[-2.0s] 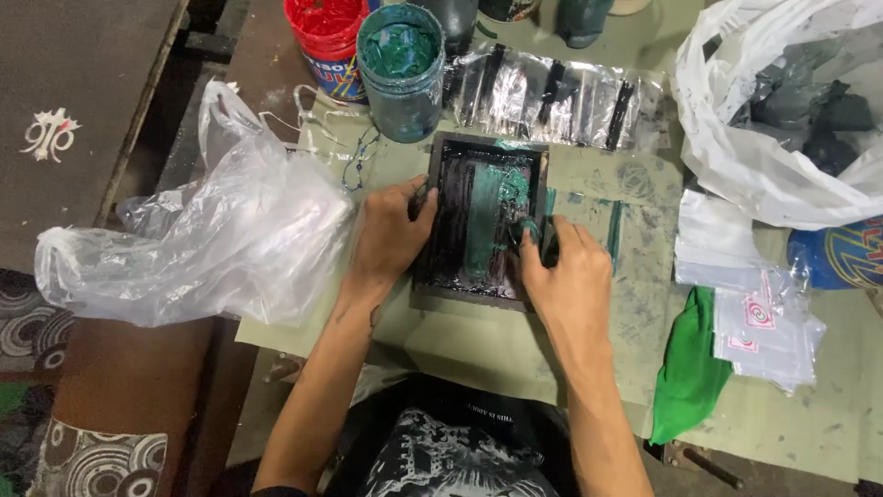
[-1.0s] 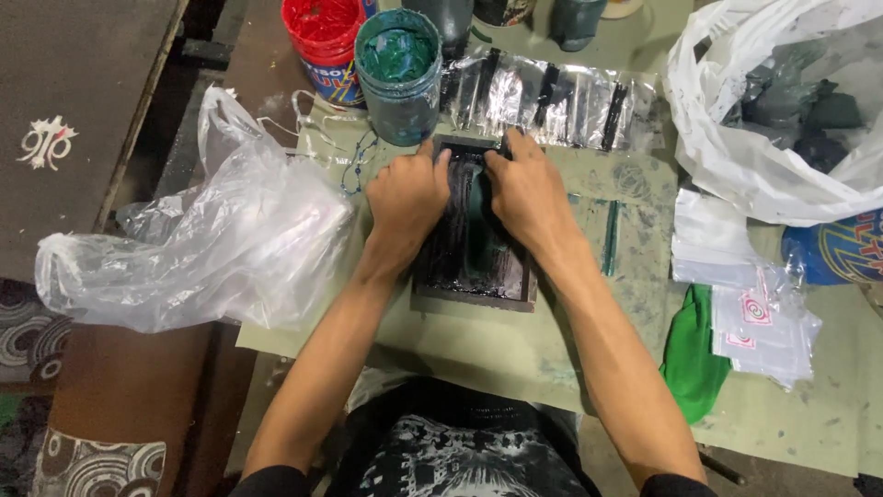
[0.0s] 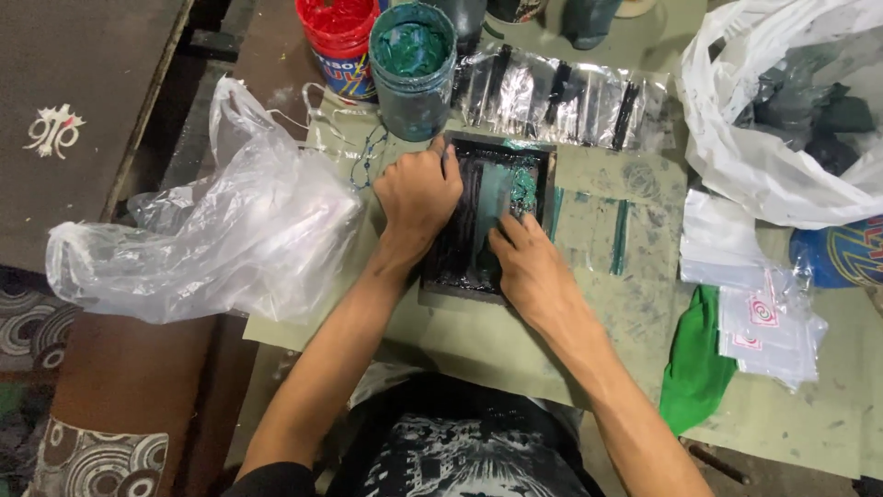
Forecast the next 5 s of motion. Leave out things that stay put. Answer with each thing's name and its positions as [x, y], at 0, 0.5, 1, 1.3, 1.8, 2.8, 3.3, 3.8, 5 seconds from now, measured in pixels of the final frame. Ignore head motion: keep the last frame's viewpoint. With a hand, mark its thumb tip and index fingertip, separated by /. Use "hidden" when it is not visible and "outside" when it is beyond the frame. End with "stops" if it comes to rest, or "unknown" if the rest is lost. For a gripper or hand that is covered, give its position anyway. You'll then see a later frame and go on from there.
left hand: [449, 153]/[435, 171] [448, 154]/[436, 170] [447, 152]/[437, 163] [446, 157]/[438, 149] [449, 153]/[437, 143] [449, 154]/[439, 145] [450, 153]/[439, 143] [449, 153]/[437, 144] [426, 165]/[419, 161]
right hand: [509, 249]/[495, 243] [506, 169]/[500, 160] [495, 249]/[480, 253] [509, 210]/[501, 202] [496, 194]/[494, 195] [501, 230]/[488, 231] [500, 217]/[490, 219] [530, 221]/[522, 205] [535, 258]/[552, 248]

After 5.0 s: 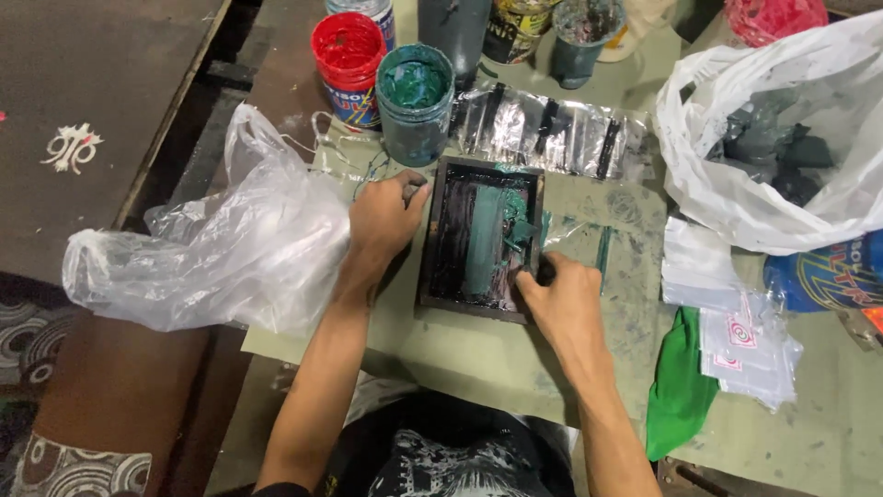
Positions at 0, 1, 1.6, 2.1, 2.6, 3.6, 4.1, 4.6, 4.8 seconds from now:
wooden screen-printing frame: [481, 240] [490, 230] [487, 229] [480, 228] [483, 230] [571, 177] [665, 158] stops
clear plastic sheet with green stripes: [579, 242] [579, 242] [576, 228] [571, 230] [576, 224] [536, 232] [518, 235] [504, 232] [510, 234]
left hand: [424, 188]/[418, 184] [448, 200]/[435, 182] [446, 197]/[437, 179] [433, 191]/[428, 170] [434, 190]/[428, 166] [515, 140]/[502, 104] [435, 218]/[439, 193] [640, 297]/[633, 272] [657, 312]/[636, 291]
right hand: [525, 277]/[541, 268] [537, 263]/[544, 253] [553, 267]/[558, 244] [550, 269]/[561, 239] [560, 271]/[563, 253] [631, 210]/[636, 212] [723, 193]/[722, 205] [737, 183]/[746, 201] [734, 181]/[746, 204]

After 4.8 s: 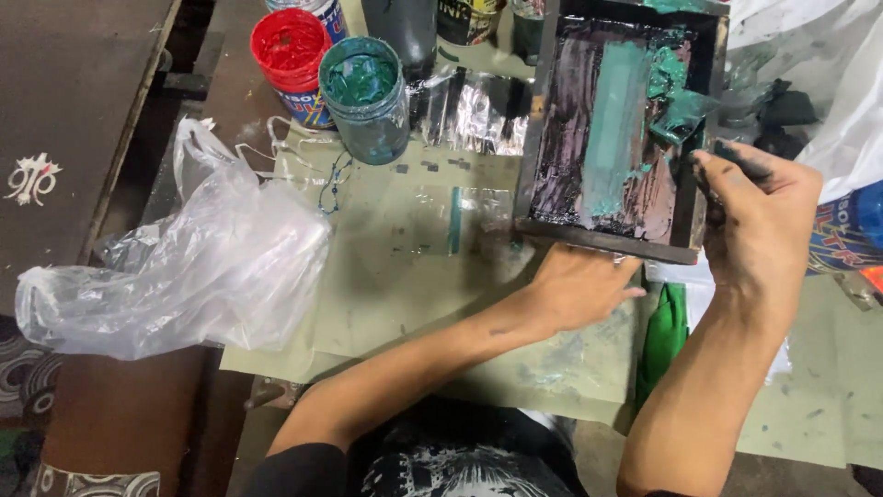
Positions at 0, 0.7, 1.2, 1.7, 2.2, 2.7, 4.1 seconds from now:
wooden screen-printing frame: [621, 128] [576, 130] [465, 185] [476, 208] [468, 218] [452, 231] [426, 238]
small ink-covered squeegee: [682, 116] [682, 116] [682, 116] [682, 116] [682, 116] [498, 203] [549, 190]
clear plastic sheet with green stripes: [483, 224] [561, 199] stops
left hand: [636, 293]/[614, 272] [513, 270]/[516, 287] [389, 175]/[385, 150] [425, 199]/[407, 171] [418, 202]/[409, 176] [408, 210]/[400, 191] [378, 213]/[375, 200]
right hand: [696, 152]/[710, 176] [643, 159]/[664, 187] [524, 211]/[518, 212] [539, 215]/[533, 208] [521, 207]/[522, 186] [516, 207]/[514, 188] [564, 180]/[547, 176]

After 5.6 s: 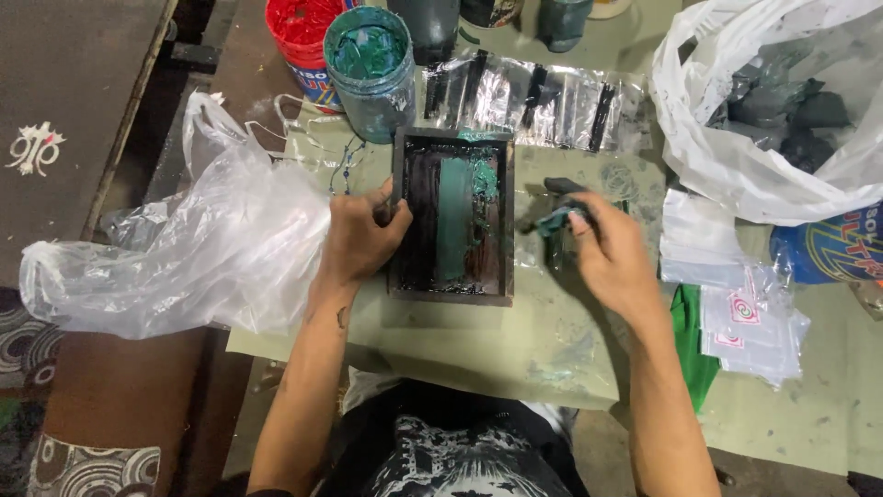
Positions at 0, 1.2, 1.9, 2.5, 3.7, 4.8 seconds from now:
wooden screen-printing frame: [451, 217] [518, 162] [460, 220] [461, 224] stops
small ink-covered squeegee: [553, 221] [608, 163] [523, 217] [527, 217] [520, 219] hidden
left hand: [403, 202]/[395, 190] [470, 129]/[454, 123] [415, 204]/[404, 200] [419, 207]/[408, 192] [418, 216]/[407, 195] [410, 200]/[404, 170]
right hand: [572, 215]/[555, 209] [626, 159]/[611, 153] [545, 214]/[530, 212] [552, 210]/[536, 212] [539, 216]/[532, 216] [476, 192]/[465, 186]

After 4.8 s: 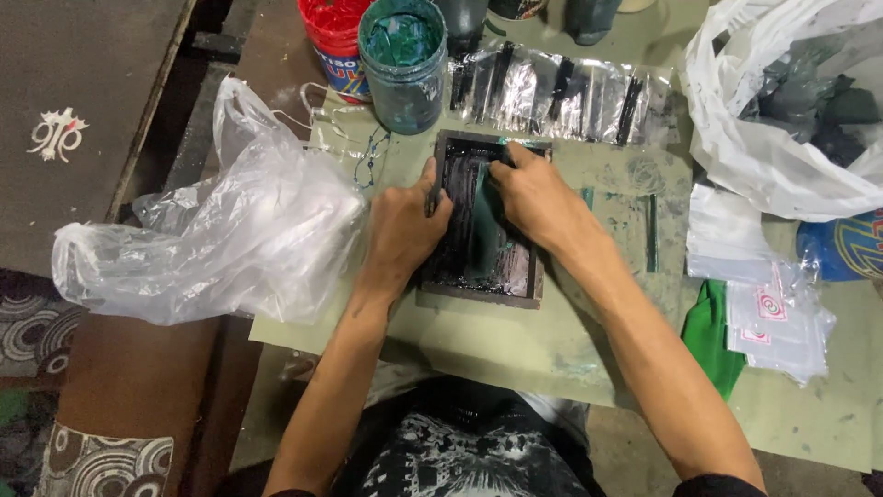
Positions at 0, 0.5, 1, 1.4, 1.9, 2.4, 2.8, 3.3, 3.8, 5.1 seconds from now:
wooden screen-printing frame: [484, 221] [483, 221] [484, 222] [485, 223] [486, 225] [483, 225] [485, 222] [485, 222] [487, 217] [573, 136]
small ink-covered squeegee: hidden [486, 211] hidden hidden hidden hidden hidden hidden [454, 276] [454, 276]
left hand: [440, 193]/[434, 164] [443, 195]/[436, 164] [443, 194]/[436, 167] [444, 194]/[435, 166] [443, 196]/[435, 165] [441, 195]/[433, 162] [444, 197]/[436, 165] [444, 200]/[436, 169] [442, 198]/[433, 167] [513, 112]/[498, 55]
right hand: [508, 186]/[495, 180] [507, 240]/[485, 229] [497, 175]/[487, 164] [500, 217]/[487, 210] [502, 273]/[477, 269] [501, 175]/[487, 173] [507, 276]/[485, 273] [543, 155]/[536, 146] [573, 220]/[567, 205] [656, 152]/[653, 143]

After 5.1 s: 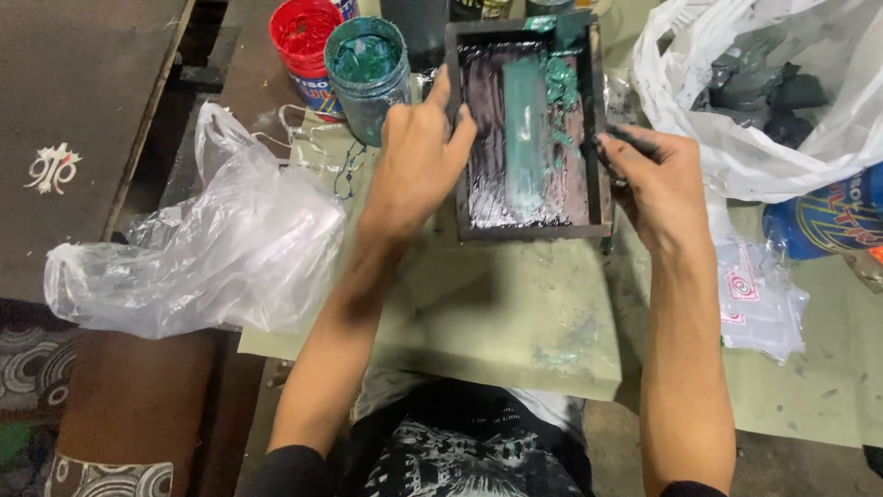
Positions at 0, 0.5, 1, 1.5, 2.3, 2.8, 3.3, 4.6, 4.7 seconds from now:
wooden screen-printing frame: [528, 131] [570, 142] [502, 318] stops
clear plastic sheet with green stripes: [561, 208] [561, 208] [561, 208] [526, 197] [525, 180] [525, 95] [529, 91] [544, 100] [562, 102]
left hand: [462, 111]/[446, 61] [431, 88]/[437, 71] [455, 102]/[458, 90] [463, 180]/[452, 170] [463, 159]/[454, 148] [449, 62]/[459, 51] [445, 56]/[463, 62] [494, 83]/[492, 67] [511, 90]/[517, 85]
right hand: [601, 138]/[599, 131] [645, 145]/[642, 136] [526, 263]/[502, 264] [617, 175]/[611, 155] [594, 177]/[590, 143] [603, 83]/[586, 35] [597, 75]/[597, 54] [583, 66]/[573, 44] [594, 77]/[592, 49]

